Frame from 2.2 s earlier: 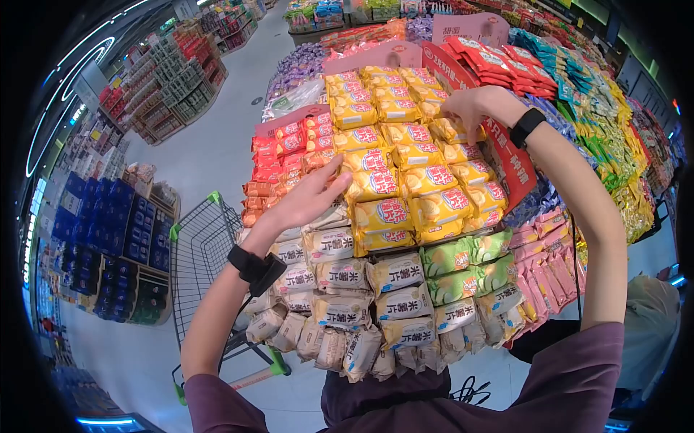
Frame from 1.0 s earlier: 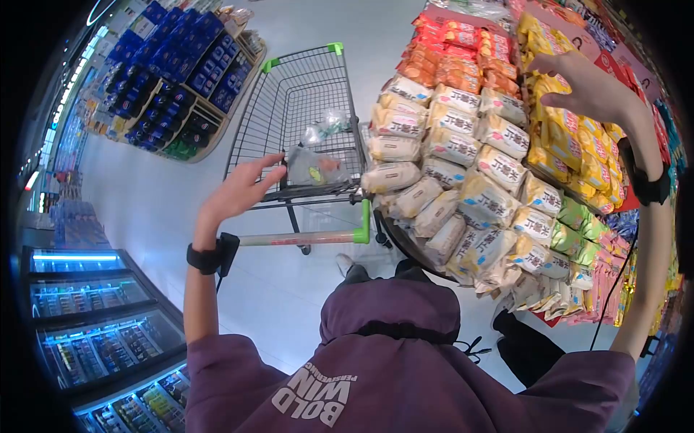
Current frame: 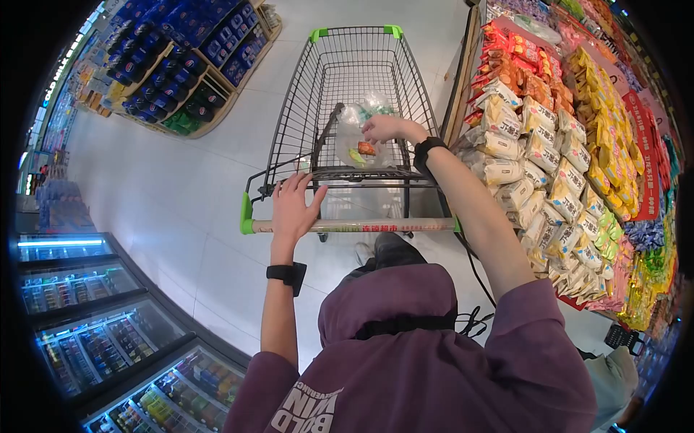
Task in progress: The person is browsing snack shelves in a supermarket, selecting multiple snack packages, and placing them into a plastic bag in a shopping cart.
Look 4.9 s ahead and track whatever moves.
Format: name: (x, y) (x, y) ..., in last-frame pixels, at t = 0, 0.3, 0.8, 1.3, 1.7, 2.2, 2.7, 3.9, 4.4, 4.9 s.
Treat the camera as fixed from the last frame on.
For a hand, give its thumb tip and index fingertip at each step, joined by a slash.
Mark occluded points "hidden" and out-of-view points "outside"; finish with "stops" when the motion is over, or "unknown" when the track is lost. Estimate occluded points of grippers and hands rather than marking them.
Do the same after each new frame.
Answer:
green potato chip packet: (356, 157) (356, 157) (356, 157) (353, 157) (354, 156) (341, 132) (318, 114) (474, 220) (510, 216) (521, 207)
left hand: (323, 189)/(308, 175) (320, 184)/(312, 172) (307, 188)/(305, 174) (307, 190)/(301, 180) (308, 187)/(303, 174) (314, 176)/(304, 169) (303, 160)/(298, 162) (479, 233)/(468, 201) (474, 218)/(475, 212) (485, 206)/(482, 201)
right hand: (365, 136)/(364, 134) (348, 121)/(349, 124) (346, 158)/(349, 159) (360, 155)/(361, 147) (355, 163)/(361, 160) (342, 133)/(350, 130) (318, 110)/(333, 113) (503, 189)/(497, 182) (550, 190)/(545, 189) (562, 182)/(555, 187)

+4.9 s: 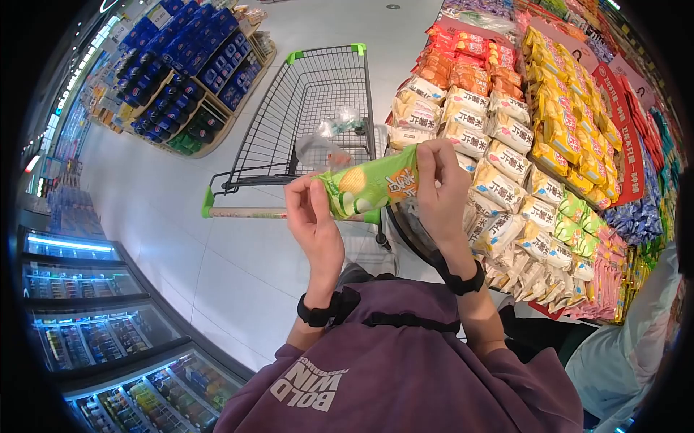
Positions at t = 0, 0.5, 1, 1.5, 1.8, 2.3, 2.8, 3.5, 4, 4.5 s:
green potato chip packet: (369, 184) (379, 176) (373, 172) (370, 176) (378, 186) (412, 189) (401, 220) (450, 263) (537, 247) (564, 234)
left hand: (313, 184)/(319, 182) (329, 180)/(341, 186) (328, 187)/(341, 199) (316, 193)/(331, 207) (319, 183)/(334, 195) (348, 178)/(353, 197) (340, 198)/(346, 212) (380, 245)/(384, 245) (470, 222)/(439, 194) (534, 224)/(531, 228)
right hand: (420, 150)/(418, 157) (425, 140)/(420, 150) (414, 152)/(400, 170) (421, 153)/(403, 172) (423, 161)/(409, 188) (465, 162)/(458, 178) (458, 213)/(453, 225) (508, 262)/(501, 255) (599, 248)/(591, 248) (591, 218)/(580, 225)

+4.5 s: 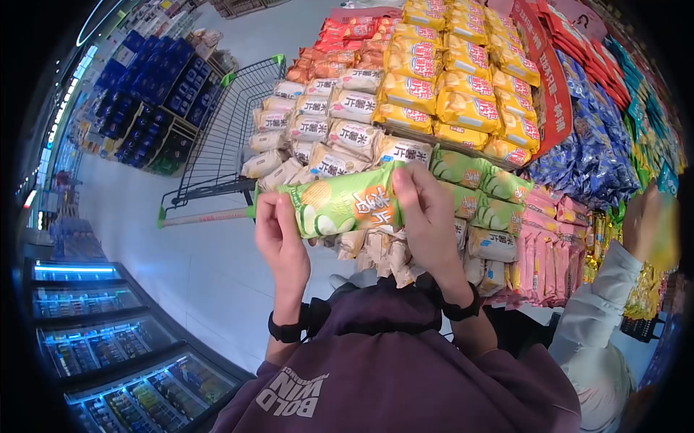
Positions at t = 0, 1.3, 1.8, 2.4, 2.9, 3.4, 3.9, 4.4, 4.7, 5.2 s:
green potato chip packet: (343, 202) (339, 198) (329, 213) (329, 213) (326, 211) (388, 178) (431, 196) (437, 202) (434, 188) (431, 185)
left hand: (278, 198)/(288, 203) (307, 229)/(316, 221) (316, 259)/(326, 241) (323, 260)/(327, 230) (306, 233)/(311, 207) (382, 216)/(358, 195) (418, 238)/(392, 209) (430, 234)/(403, 214) (431, 226)/(398, 203) (399, 227)/(413, 205)
right hand: (393, 174)/(392, 188) (366, 152)/(376, 160) (318, 155)/(333, 157) (307, 154)/(327, 158) (325, 159)/(336, 162) (441, 165)/(436, 155) (464, 153)/(466, 142) (475, 155)/(481, 144) (486, 168)/(496, 151) (447, 176)/(462, 183)

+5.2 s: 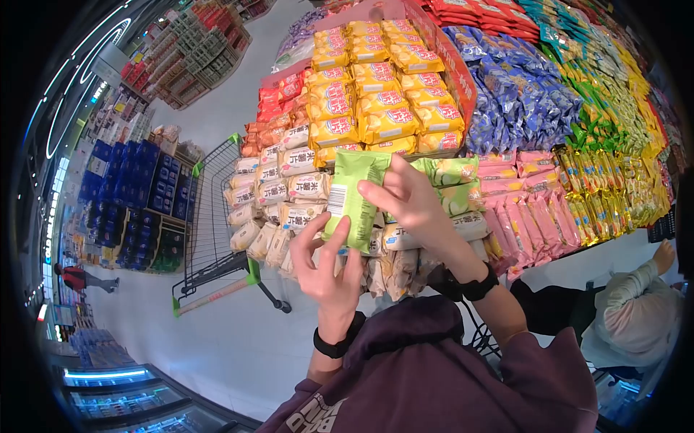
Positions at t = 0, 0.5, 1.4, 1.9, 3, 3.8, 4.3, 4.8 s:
green potato chip packet: (356, 199) (345, 203) (483, 134) (375, 225) (390, 234) (397, 242) (412, 232) (437, 296)
left hand: (350, 243)/(343, 220) (355, 238)/(323, 214) (344, 256)/(336, 244) (387, 250)/(358, 225) (384, 262)/(364, 236) (391, 268)/(371, 244) (405, 274)/(382, 245) (406, 326)/(394, 304)
right hand: (363, 187)/(383, 187) (355, 209)/(357, 171) (493, 129)/(481, 115) (392, 230)/(395, 188) (396, 241)/(393, 204) (406, 262)/(402, 213) (418, 250)/(426, 208) (440, 318)/(449, 267)

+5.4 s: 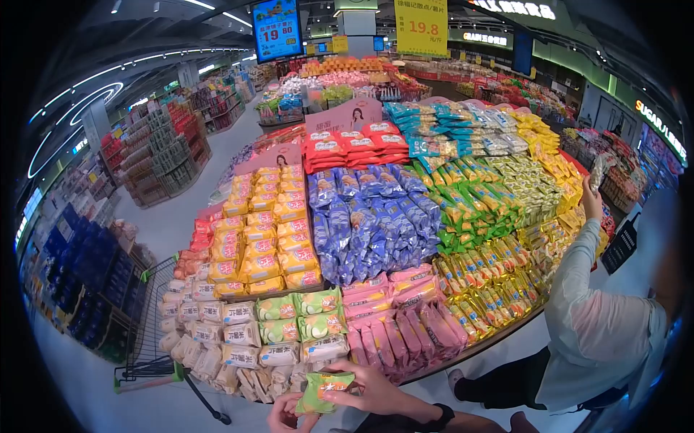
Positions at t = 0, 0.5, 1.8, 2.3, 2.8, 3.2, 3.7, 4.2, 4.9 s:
green potato chip packet: (323, 393) (385, 334) (364, 331) (361, 330) (360, 335) (364, 331) (314, 359) (285, 388) (269, 420)
blue snack packet: (409, 179) (409, 179) (404, 174) (403, 153) (411, 171) (407, 181) (407, 181) hidden hidden
left hand: (317, 412)/(300, 392) (384, 355)/(369, 341) (364, 348)/(352, 342) (361, 348)/(348, 340) (358, 355)/(347, 346) (372, 348)/(358, 340) (319, 373)/(296, 368) (287, 400)/(285, 392) (270, 432)/(270, 423)
right hand: (327, 396)/(322, 371) (395, 324)/(386, 304) (403, 181)/(412, 162) (419, 167)/(425, 150) (412, 179)/(422, 165) (395, 174)/(396, 172) (416, 203)/(404, 203) (410, 311)/(406, 308) (319, 348)/(317, 340)

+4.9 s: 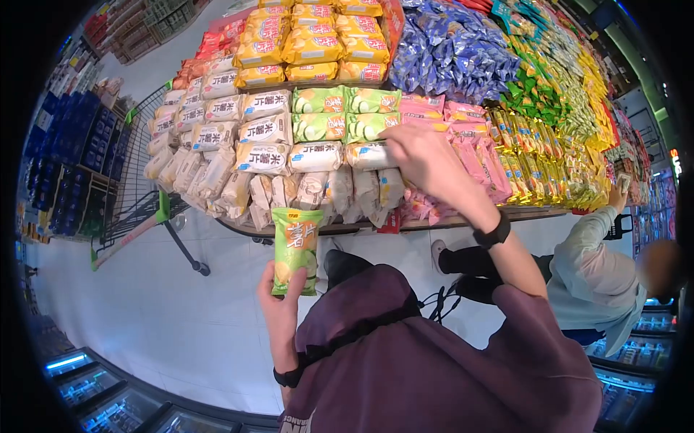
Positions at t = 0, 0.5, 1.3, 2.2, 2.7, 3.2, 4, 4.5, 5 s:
green potato chip packet: (296, 250) (285, 176) (190, 174) (121, 209) (120, 214) (115, 217) (120, 222) (135, 223) (152, 218)
left hand: (298, 270)/(295, 257) (287, 196)/(282, 186) (191, 216)/(192, 197) (116, 241)/(128, 236) (133, 244)/(131, 223) (123, 237)/(106, 224) (127, 243)/(111, 226) (144, 248)/(140, 225) (154, 238)/(158, 215)
right hand: (393, 143)/(387, 133) (411, 130)/(407, 114) (190, 133)/(196, 144) (114, 171)/(124, 179) (100, 188)/(109, 193) (115, 200)/(118, 171) (124, 225)/(120, 199) (124, 228)/(132, 205) (147, 224)/(155, 198)

